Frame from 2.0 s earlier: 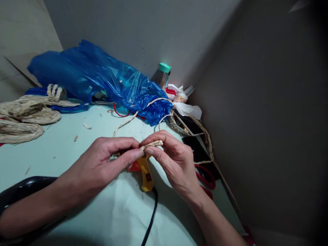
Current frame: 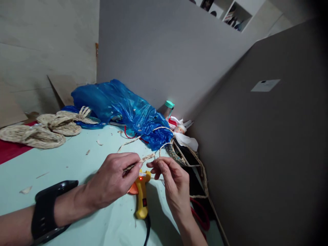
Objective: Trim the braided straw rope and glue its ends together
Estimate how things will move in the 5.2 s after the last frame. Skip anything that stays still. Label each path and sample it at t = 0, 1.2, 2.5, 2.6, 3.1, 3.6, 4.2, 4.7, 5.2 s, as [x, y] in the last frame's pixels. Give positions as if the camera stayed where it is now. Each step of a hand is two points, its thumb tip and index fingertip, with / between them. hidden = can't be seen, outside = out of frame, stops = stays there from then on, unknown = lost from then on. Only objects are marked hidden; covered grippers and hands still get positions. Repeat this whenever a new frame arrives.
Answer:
short braided straw rope: [146, 159] [147, 169] [142, 172] [142, 171] [146, 169] [147, 167] [149, 169] [152, 168] [148, 170]
left hand: [139, 161]/[138, 173] [143, 167]/[144, 178] [140, 162]/[140, 172] [141, 163]/[142, 174] [142, 171]/[149, 177] [143, 172]/[156, 156] [145, 173]/[160, 153] [146, 163]/[154, 173] [134, 155]/[142, 156]
right hand: [161, 159]/[153, 166] [152, 170]/[149, 171] [150, 175]/[146, 177] [146, 174]/[146, 174] [147, 172]/[149, 163] [149, 170]/[154, 155] [151, 170]/[151, 167] [157, 167]/[158, 163] [160, 165]/[161, 161]

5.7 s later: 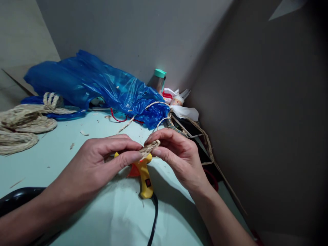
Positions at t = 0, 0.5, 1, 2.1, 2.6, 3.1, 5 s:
short braided straw rope: [146, 149] [143, 146] [83, 134] [51, 118] [90, 145] [111, 145] [76, 128]
left hand: [141, 152]/[151, 156] [142, 148]/[142, 162] [85, 143]/[74, 181] [54, 76]/[71, 100] [109, 120]/[108, 134] [118, 135]/[123, 148] [57, 102]/[67, 99]
right hand: [151, 148]/[150, 142] [147, 146]/[147, 138] [88, 143]/[89, 109] [112, 126]/[111, 130] [135, 134]/[127, 135] [130, 135]/[133, 108] [133, 130]/[127, 136]

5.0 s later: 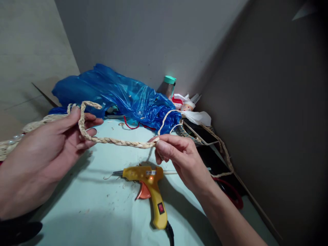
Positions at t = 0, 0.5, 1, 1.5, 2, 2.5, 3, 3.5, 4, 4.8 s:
short braided straw rope: [100, 140] [107, 139] [87, 129] [87, 128] [88, 126] [91, 128] [95, 127] [95, 130] [97, 129] [103, 123]
left hand: [82, 114]/[91, 112] [135, 145]/[135, 141] [126, 136]/[123, 139] [128, 131]/[128, 131] [129, 144]/[131, 150] [131, 147]/[131, 156] [139, 156]/[133, 145] [136, 153]/[130, 143] [136, 154]/[130, 145] [134, 155]/[134, 154]
right hand: [154, 142]/[147, 148] [143, 149]/[144, 150] [142, 153]/[147, 139] [143, 153]/[144, 144] [140, 158]/[141, 153] [144, 156]/[136, 159] [142, 157]/[137, 158] [141, 158]/[139, 158] [139, 158]/[136, 158] [138, 160]/[136, 163]

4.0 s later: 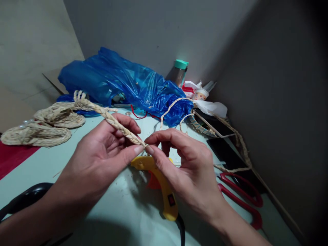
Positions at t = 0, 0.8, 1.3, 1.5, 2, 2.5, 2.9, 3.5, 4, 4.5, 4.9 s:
short braided straw rope: [101, 111] [109, 107] [131, 115] [135, 116] [141, 120] [142, 121] [142, 118] [136, 120] [135, 119] [136, 121] [138, 124]
left hand: [146, 143]/[139, 132] [143, 144]/[143, 143] [148, 141]/[151, 140] [149, 143]/[152, 140] [151, 148]/[151, 131] [153, 148]/[154, 128] [154, 144]/[150, 128] [153, 149]/[152, 130] [152, 153]/[150, 145] [153, 148]/[153, 132] [154, 150]/[155, 136]
right hand: [149, 147]/[146, 147] [148, 150]/[146, 152] [149, 150]/[149, 150] [146, 156]/[150, 155] [147, 159]/[154, 154] [143, 161]/[154, 158] [145, 156]/[154, 152] [144, 155]/[153, 152] [149, 153]/[150, 152] [148, 156]/[154, 150] [149, 155]/[155, 156]

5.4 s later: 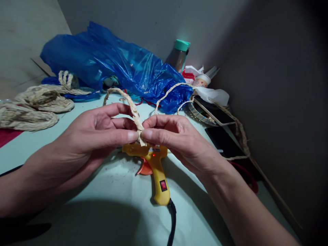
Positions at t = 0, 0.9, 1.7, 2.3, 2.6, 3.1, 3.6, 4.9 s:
short braided straw rope: [128, 98] [134, 89] [146, 95] [150, 98] [145, 99] [154, 99] [146, 99] [146, 99]
left hand: [143, 133]/[146, 111] [142, 133]/[137, 109] [140, 128]/[135, 107] [138, 125]/[137, 107] [139, 124]/[137, 106] [137, 124]/[139, 103] [141, 125]/[138, 105] [136, 121]/[132, 103]
right hand: [138, 138]/[144, 139] [137, 133]/[140, 128] [139, 136]/[149, 119] [136, 131]/[149, 117] [130, 130]/[150, 119] [129, 127]/[148, 120] [130, 127]/[146, 125] [142, 132]/[141, 134]

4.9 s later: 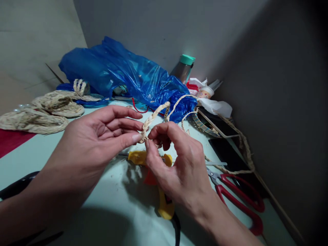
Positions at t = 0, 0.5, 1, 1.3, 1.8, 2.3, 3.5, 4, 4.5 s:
short braided straw rope: [156, 112] [157, 109] [158, 109] [157, 108] [146, 106] [115, 106] [109, 111] [109, 109] [111, 107]
left hand: [147, 133]/[143, 115] [147, 132]/[145, 114] [148, 134]/[146, 115] [147, 137]/[146, 117] [147, 141]/[146, 126] [142, 141]/[141, 132] [148, 136]/[154, 135] [149, 137]/[153, 134] [147, 139]/[149, 132]

